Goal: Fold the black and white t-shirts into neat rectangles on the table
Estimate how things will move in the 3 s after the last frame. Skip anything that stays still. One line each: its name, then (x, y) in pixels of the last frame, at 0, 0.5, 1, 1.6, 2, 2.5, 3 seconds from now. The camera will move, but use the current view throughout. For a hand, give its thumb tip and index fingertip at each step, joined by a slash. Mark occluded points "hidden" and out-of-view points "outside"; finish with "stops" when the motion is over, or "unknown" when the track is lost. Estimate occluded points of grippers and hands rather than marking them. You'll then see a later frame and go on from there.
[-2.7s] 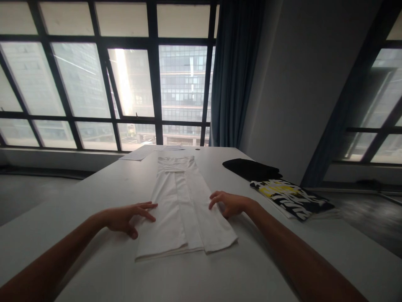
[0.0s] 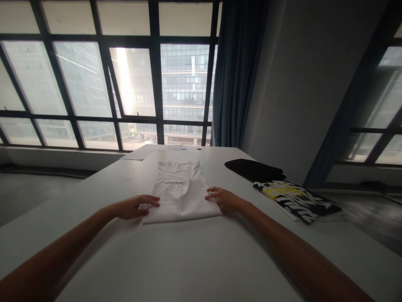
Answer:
white t-shirt: (181, 194) (189, 199) (192, 202) (191, 199) (191, 198) (192, 197) (191, 187)
left hand: (150, 212)/(159, 205) (152, 220)/(161, 214) (167, 195)/(166, 190) (171, 189)/(172, 184) (172, 214)/(179, 204) (161, 208)/(165, 210) (159, 175)/(163, 180)
right hand: (220, 204)/(205, 198) (230, 213)/(224, 213) (217, 199)/(215, 188) (212, 190)/(211, 181) (216, 205)/(212, 198) (225, 205)/(218, 205) unknown

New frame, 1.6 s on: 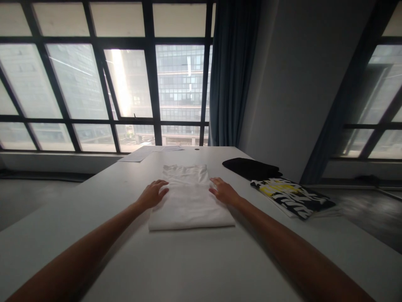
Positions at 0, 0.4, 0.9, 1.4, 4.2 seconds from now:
white t-shirt: (189, 199) (189, 198) (189, 197) (188, 187) (253, 162)
left hand: (168, 190)/(170, 185) (170, 215)/(177, 204) (159, 208)/(163, 210) (155, 177)/(160, 181) (171, 197)/(170, 192)
right hand: (210, 189)/(209, 180) (214, 204)/(210, 197) (222, 203)/(215, 203) unknown

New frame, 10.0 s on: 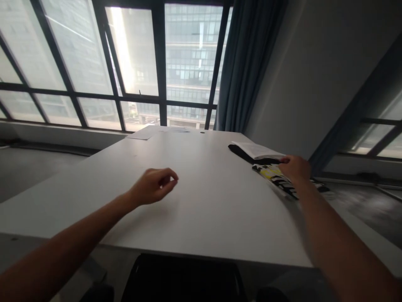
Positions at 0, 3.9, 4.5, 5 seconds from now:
black t-shirt with white and yellow print: hidden (205, 170) (207, 178) (118, 153)

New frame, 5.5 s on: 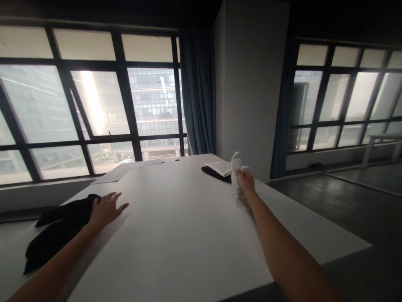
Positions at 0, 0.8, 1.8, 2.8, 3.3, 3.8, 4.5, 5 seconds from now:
white t-shirt: (222, 168) (222, 168) (222, 168) (222, 168) (226, 168) (223, 170) (175, 226) (169, 222)
black t-shirt with white and yellow print: (68, 217) (70, 232) stops
white t-shirt: (239, 180) (179, 198) (99, 199) (61, 216) stops
right hand: (237, 169)/(236, 174) (202, 189)/(198, 188) (207, 192)/(206, 192) (219, 183)/(220, 178) (209, 163)/(207, 162) (219, 186)/(219, 184) (181, 205)/(182, 202) unknown

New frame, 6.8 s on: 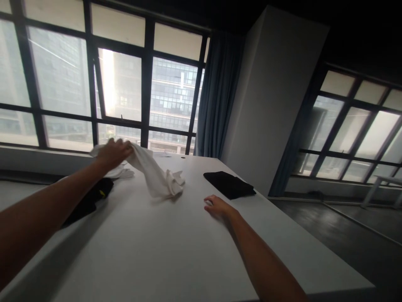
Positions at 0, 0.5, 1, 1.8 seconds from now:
white t-shirt: (151, 172) (86, 198) (99, 184) (79, 202)
plain black t-shirt: (229, 185) (229, 185) (229, 185) (203, 207)
left hand: (126, 153)/(129, 154) (119, 198)/(121, 189) (113, 158)/(105, 157) (175, 199)/(175, 205)
right hand: (206, 208)/(204, 201) (216, 198)/(216, 193) (226, 197)/(230, 193) (199, 216)/(196, 195)

